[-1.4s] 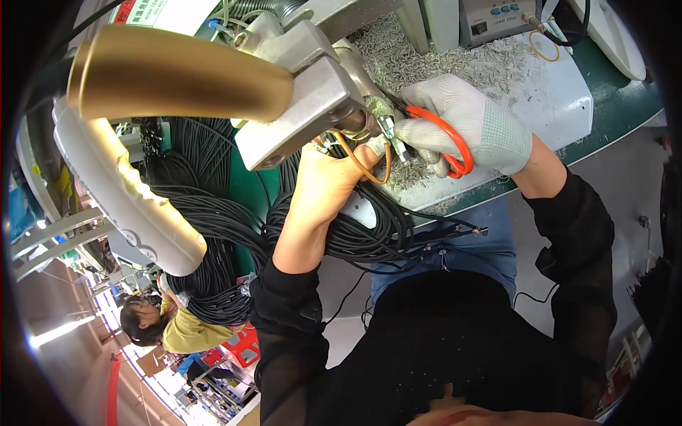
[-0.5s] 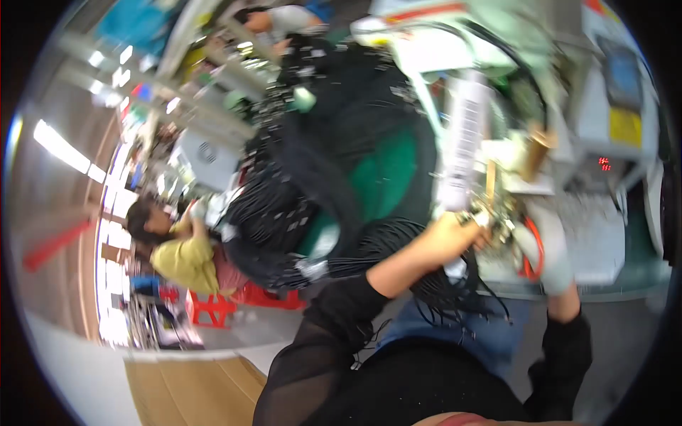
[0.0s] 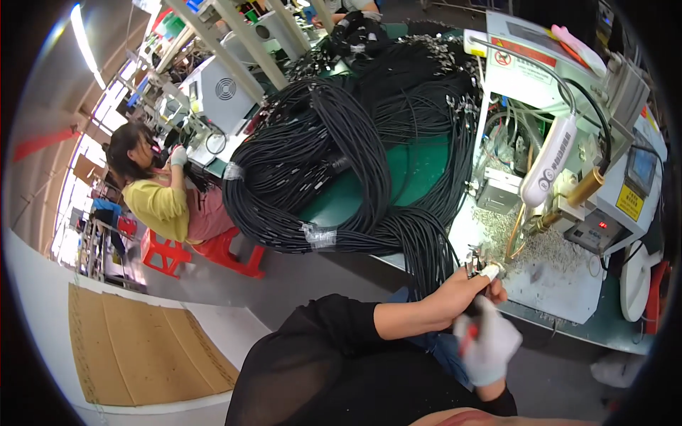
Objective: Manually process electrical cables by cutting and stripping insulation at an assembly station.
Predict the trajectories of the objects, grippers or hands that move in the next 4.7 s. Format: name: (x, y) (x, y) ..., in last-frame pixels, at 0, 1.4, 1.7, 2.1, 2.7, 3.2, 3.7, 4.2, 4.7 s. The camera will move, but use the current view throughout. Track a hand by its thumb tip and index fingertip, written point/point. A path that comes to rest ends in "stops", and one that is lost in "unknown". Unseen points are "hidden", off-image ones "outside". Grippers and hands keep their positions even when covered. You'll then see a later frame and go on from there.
orange-handled scissors: (469, 333) (521, 337) (522, 340) (508, 360) (508, 335) (493, 342) (493, 346) (492, 340) (534, 286)
bundle of black cables with connectors: (424, 250) (441, 259) (457, 266) (456, 271) (453, 259) (451, 259) (446, 254) (441, 254) (454, 281)
left hand: (491, 276)/(493, 286) (488, 331)/(499, 312) (492, 330)/(504, 314) (462, 347)/(480, 343) (488, 317)/(490, 308) (494, 313)/(492, 304) (493, 307)/(491, 301) (495, 303)/(489, 299) (497, 248)/(489, 251)
right hand: (482, 319)/(491, 308) (522, 323)/(513, 326) (521, 324)/(508, 342) (513, 336)/(502, 342) (502, 323)/(513, 315) (496, 332)/(510, 317) (486, 333)/(499, 323) (487, 325)/(491, 317) (528, 269)/(522, 279)

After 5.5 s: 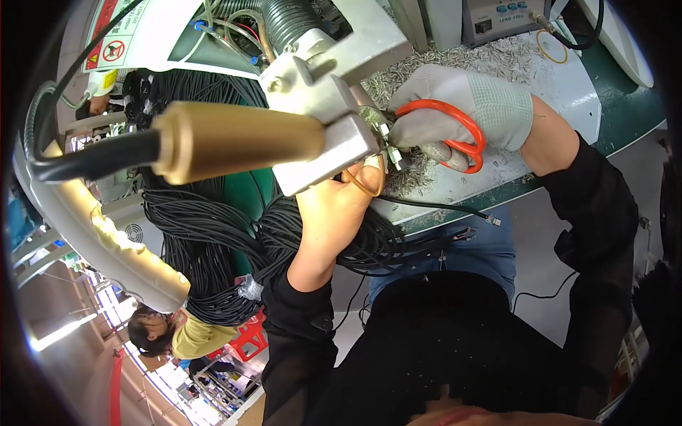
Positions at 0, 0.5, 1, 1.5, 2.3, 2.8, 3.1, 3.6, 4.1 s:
orange-handled scissors: (435, 119) (438, 123) (459, 261) (483, 309) (462, 294) (461, 278) (465, 160) (439, 133) (440, 137)
bundle of black cables with connectors: (357, 236) (360, 233) (308, 255) (318, 265) (304, 259) (305, 248) (360, 253) (353, 240) (358, 238)
left hand: (378, 164)/(371, 147) (374, 150)/(371, 147) (411, 268)/(414, 278) (424, 321)/(445, 320) (422, 256)/(408, 252) (409, 232)/(396, 234) (359, 151)/(354, 150) (376, 146)/(366, 151) (375, 154)/(366, 142)
right hand: (403, 141)/(420, 149) (399, 145)/(428, 152) (446, 246)/(461, 233) (455, 315)/(462, 318) (448, 284)/(448, 269) (441, 266)/(441, 250) (428, 150)/(441, 167) (400, 137)/(418, 148) (399, 143)/(421, 158)

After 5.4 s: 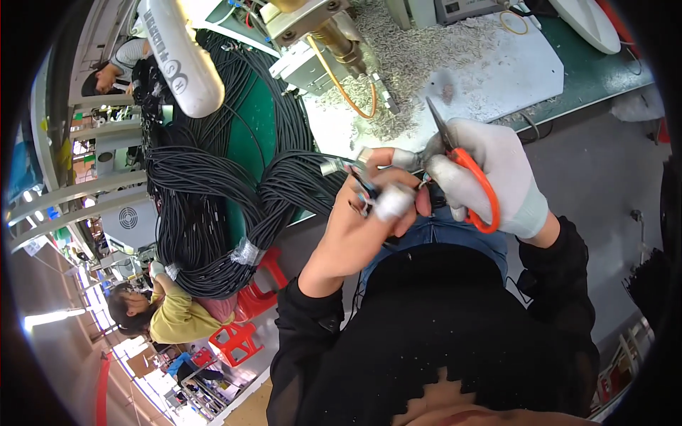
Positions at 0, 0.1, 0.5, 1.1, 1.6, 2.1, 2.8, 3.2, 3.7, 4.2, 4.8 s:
orange-handled scissors: (466, 170) (477, 178) (491, 211) (466, 197) (474, 214) (459, 207) (417, 84) (415, 83) (414, 84) (500, 122) (497, 198)
bundle of black cables with connectors: (305, 183) (308, 186) (333, 191) (309, 189) (311, 186) (309, 186) (346, 177) (351, 168) (352, 172) (303, 172) (334, 187)
left hand: (400, 182)/(413, 164) (418, 199)/(421, 170) (435, 231)/(451, 214) (425, 190)/(415, 182) (427, 175)/(415, 171) (409, 168)/(399, 164) (363, 101)/(359, 101) (371, 95)/(362, 94) (366, 99)/(358, 98) (381, 175)/(384, 157) (453, 213)/(449, 190)
right hand: (429, 170)/(436, 176) (448, 172)/(448, 182) (464, 215)/(467, 218) (468, 189)/(467, 164) (452, 219)/(450, 198) (438, 202)/(438, 199) (381, 82)/(399, 96) (382, 87)/(404, 103) (381, 89)/(401, 99) (469, 119)/(467, 102) (481, 183)/(489, 176)

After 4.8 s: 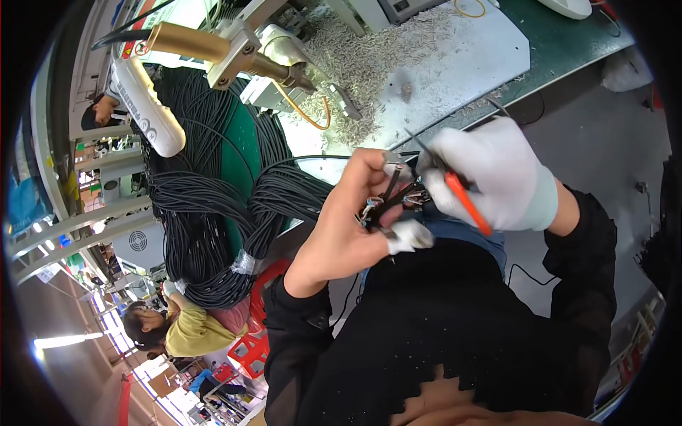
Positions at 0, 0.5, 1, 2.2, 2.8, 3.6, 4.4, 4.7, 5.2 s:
orange-handled scissors: (455, 187) (473, 210) (417, 184) (409, 188) (377, 88) (370, 83) (502, 136) (458, 181) (478, 193)
bundle of black cables with connectors: (296, 194) (309, 197) (268, 196) (281, 193) (318, 189) (319, 173) (282, 186) (303, 196) (306, 193)
left hand: (413, 207)/(408, 185) (421, 234)/(427, 220) (369, 177)/(350, 166) (381, 161)/(364, 158) (326, 105)/(327, 109) (333, 111)/(327, 111) (362, 185)/(376, 172) (413, 201)/(419, 176) (418, 220)/(434, 211)
right hand: (436, 175)/(445, 166) (444, 219)/(467, 235) (409, 167)/(402, 147) (399, 172)/(394, 155) (346, 91)/(361, 98) (342, 91)/(364, 108) (479, 132)/(483, 116) (452, 168)/(453, 152) (449, 179)/(461, 204)

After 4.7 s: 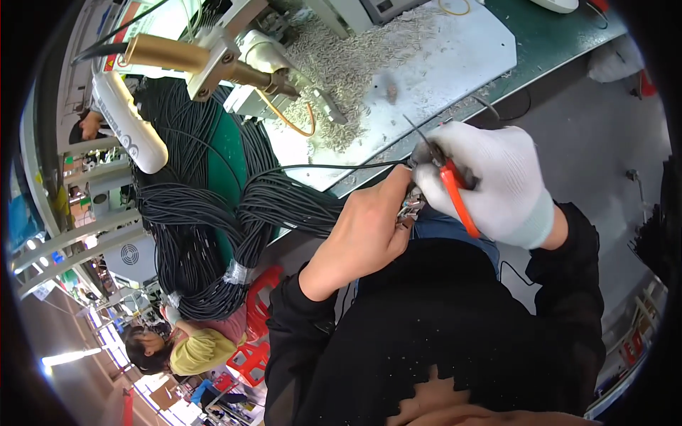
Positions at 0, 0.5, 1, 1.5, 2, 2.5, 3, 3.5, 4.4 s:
orange-handled scissors: (451, 183) (470, 194) (451, 203) (437, 189) (419, 189) (387, 109) (361, 90) (360, 89) (421, 181)
bundle of black cables with connectors: (294, 204) (297, 201) (294, 197) (283, 200) (281, 200) (325, 210) (308, 186) (310, 185) (285, 200)
left hand: (404, 204)/(410, 179) (411, 223)/(427, 214) (402, 204)/(402, 189) (394, 170)/(377, 165) (391, 165)/(373, 162) (310, 126)/(311, 117) (320, 114)/(315, 118) (325, 121)/(319, 114) (410, 219)/(410, 194)
right hand: (444, 171)/(444, 154) (441, 182)/(454, 206) (431, 190)/(435, 171) (440, 181)/(436, 162) (407, 177)/(406, 162) (360, 111)/(376, 110) (330, 102)/(348, 108) (337, 97)/(345, 105) (400, 181)/(398, 170)

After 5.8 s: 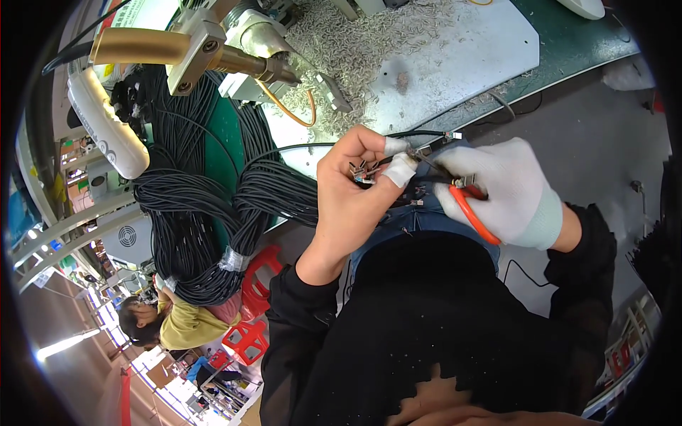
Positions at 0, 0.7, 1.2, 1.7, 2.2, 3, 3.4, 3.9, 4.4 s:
orange-handled scissors: (460, 198) (420, 192) (387, 97) (366, 76) (366, 77) (454, 190) (467, 185) (477, 210) (448, 201)
bundle of black cables with connectors: (281, 194) (272, 193) (325, 198) (299, 175) (298, 176) (267, 196) (271, 203) (286, 200) (279, 199)
left hand: (410, 164)/(396, 151) (389, 164)/(364, 159) (322, 114)/(322, 108) (321, 95)/(322, 104) (317, 100)/(307, 99) (325, 173)/(366, 150) (402, 212)/(387, 181) (419, 219)/(416, 191) (412, 180)/(389, 170)
right hand: (455, 187)/(446, 163) (421, 171)/(414, 155) (353, 89)/(369, 94) (330, 87)/(349, 89) (329, 84)/(346, 94) (422, 163)/(435, 147) (434, 168)/(434, 191) (457, 200)/(455, 188) (459, 184)/(450, 159)

